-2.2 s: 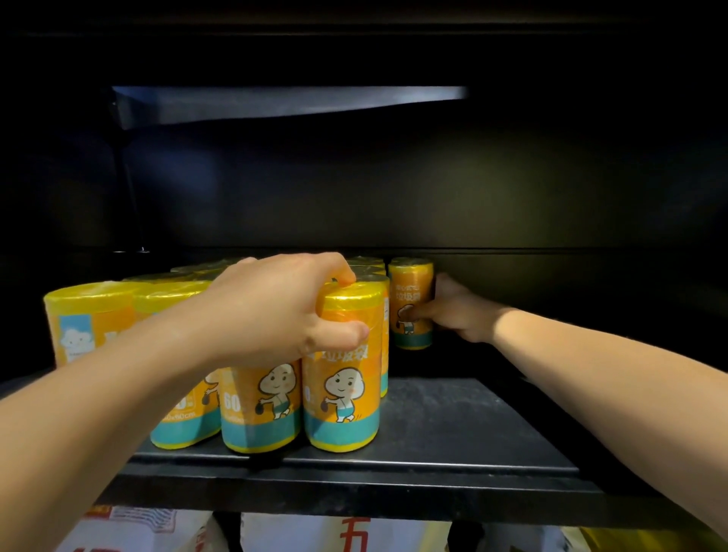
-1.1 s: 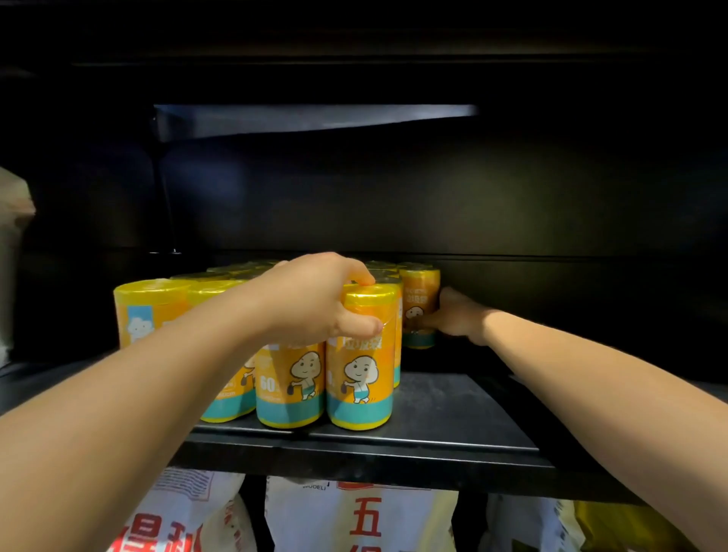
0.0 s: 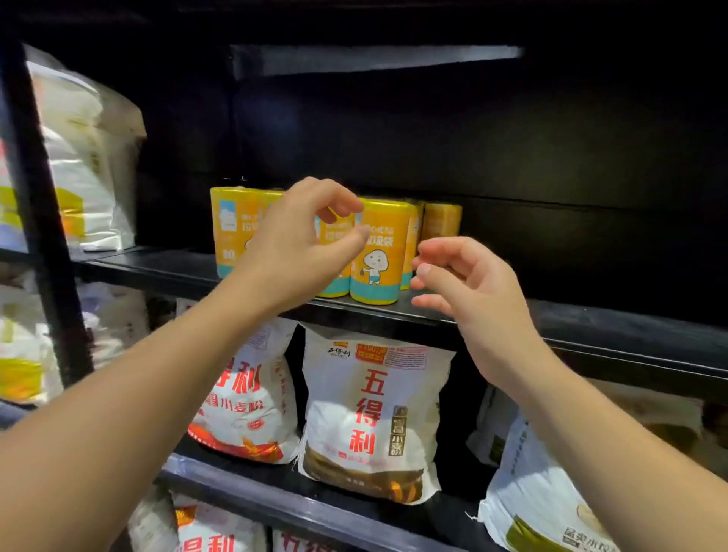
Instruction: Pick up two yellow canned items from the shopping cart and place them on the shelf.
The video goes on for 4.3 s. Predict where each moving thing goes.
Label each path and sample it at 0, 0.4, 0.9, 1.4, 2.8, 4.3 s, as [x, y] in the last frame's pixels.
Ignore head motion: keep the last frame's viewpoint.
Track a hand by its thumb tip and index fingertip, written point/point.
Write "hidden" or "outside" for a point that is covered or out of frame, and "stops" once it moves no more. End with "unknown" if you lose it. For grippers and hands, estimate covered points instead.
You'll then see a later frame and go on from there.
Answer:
left hand: [364, 226]/[363, 209] [207, 405]/[212, 387] outside outside outside outside
right hand: [417, 264]/[415, 247] [256, 400]/[253, 387] outside outside outside outside

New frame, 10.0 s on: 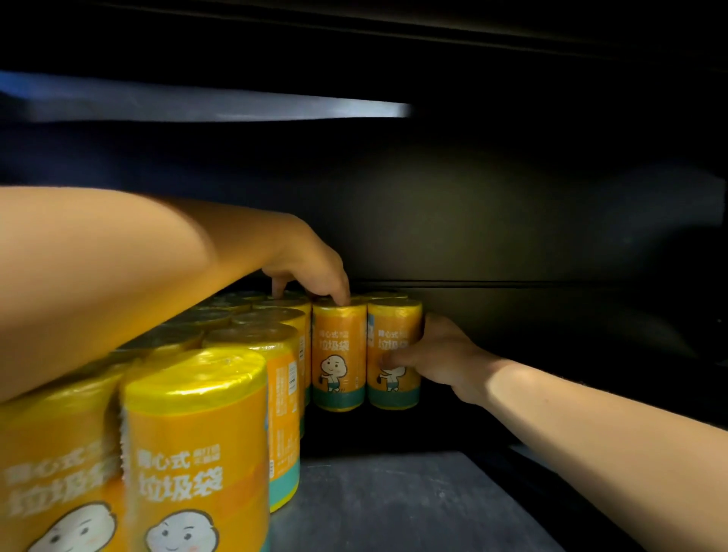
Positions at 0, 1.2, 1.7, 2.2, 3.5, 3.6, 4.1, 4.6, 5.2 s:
yellow cylindrical pack with teal band: [339, 354] [344, 371] stops
left hand: [346, 306]/[347, 300] [233, 424]/[263, 425] unknown
right hand: [373, 366]/[387, 332] [538, 496]/[542, 433] unknown

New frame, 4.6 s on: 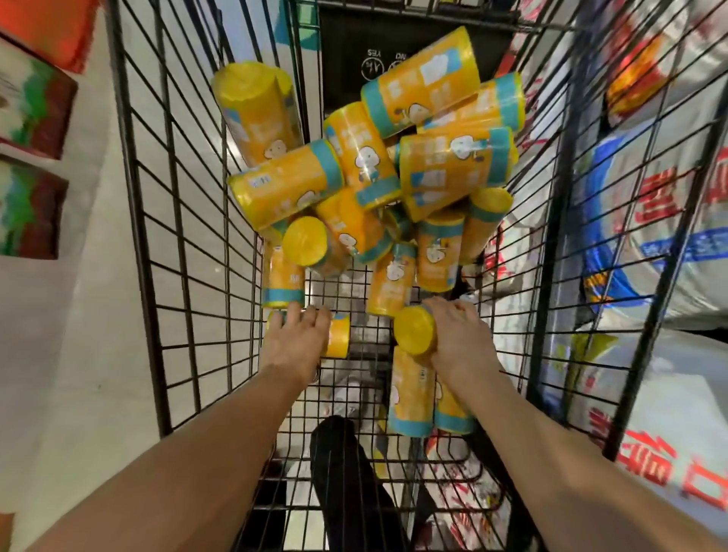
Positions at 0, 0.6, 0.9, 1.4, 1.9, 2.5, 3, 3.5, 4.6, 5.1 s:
yellow cylindrical pack with teal band: [316, 335] [333, 327] [308, 347] hidden hidden hidden hidden hidden hidden hidden
yellow cylindrical pack with teal band: [425, 327] [462, 307] [489, 381] hidden hidden hidden hidden hidden hidden hidden
left hand: [304, 349]/[325, 297] [372, 347]/[338, 298] [358, 380]/[316, 290] unknown
right hand: [424, 349]/[424, 296] [443, 303]/[477, 281] [493, 361]/[498, 324] unknown

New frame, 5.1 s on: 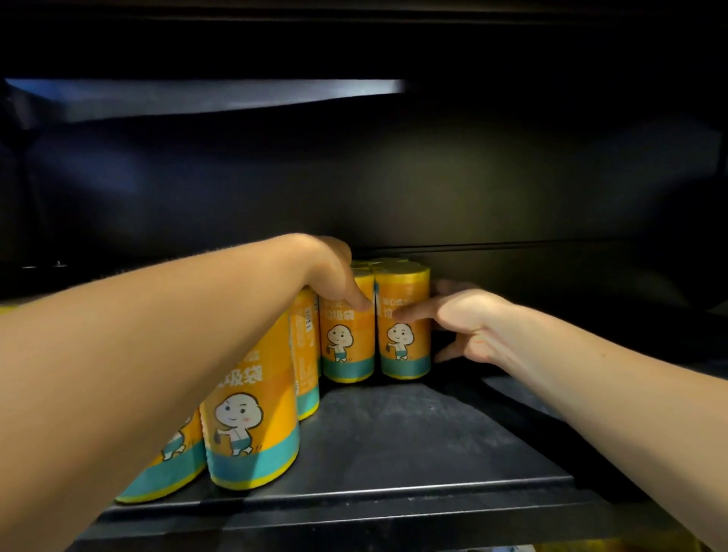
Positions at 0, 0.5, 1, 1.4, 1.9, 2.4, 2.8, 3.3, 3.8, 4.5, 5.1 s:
left hand: [372, 304]/[346, 279] [372, 303]/[344, 270] [379, 271]/[348, 254] [380, 264]/[360, 246] outside unknown
right hand: [386, 321]/[401, 291] [384, 319]/[409, 292] [412, 295]/[443, 269] [457, 313]/[468, 275] outside unknown

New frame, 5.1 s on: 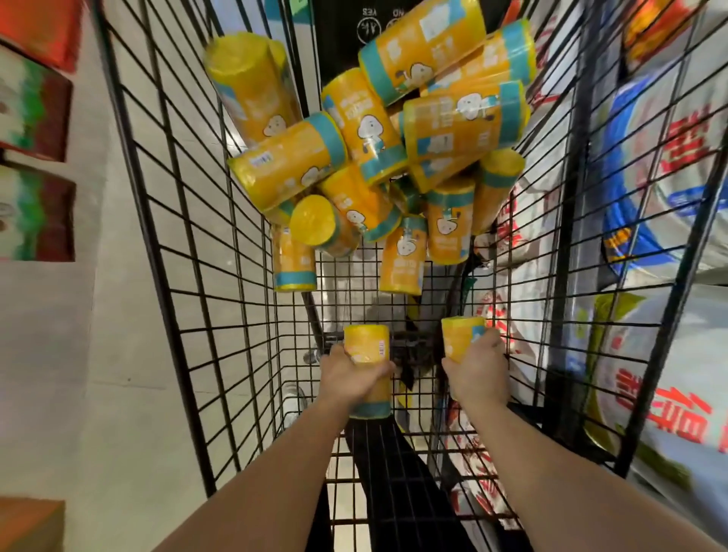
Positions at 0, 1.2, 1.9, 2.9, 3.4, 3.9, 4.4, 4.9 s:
yellow cylindrical pack with teal band: [367, 370] [343, 437] hidden hidden hidden hidden hidden hidden
yellow cylindrical pack with teal band: [464, 351] outside hidden hidden hidden hidden hidden hidden
left hand: [403, 365]/[361, 351] outside/[357, 443] unknown
right hand: [442, 358]/[488, 332] outside unknown

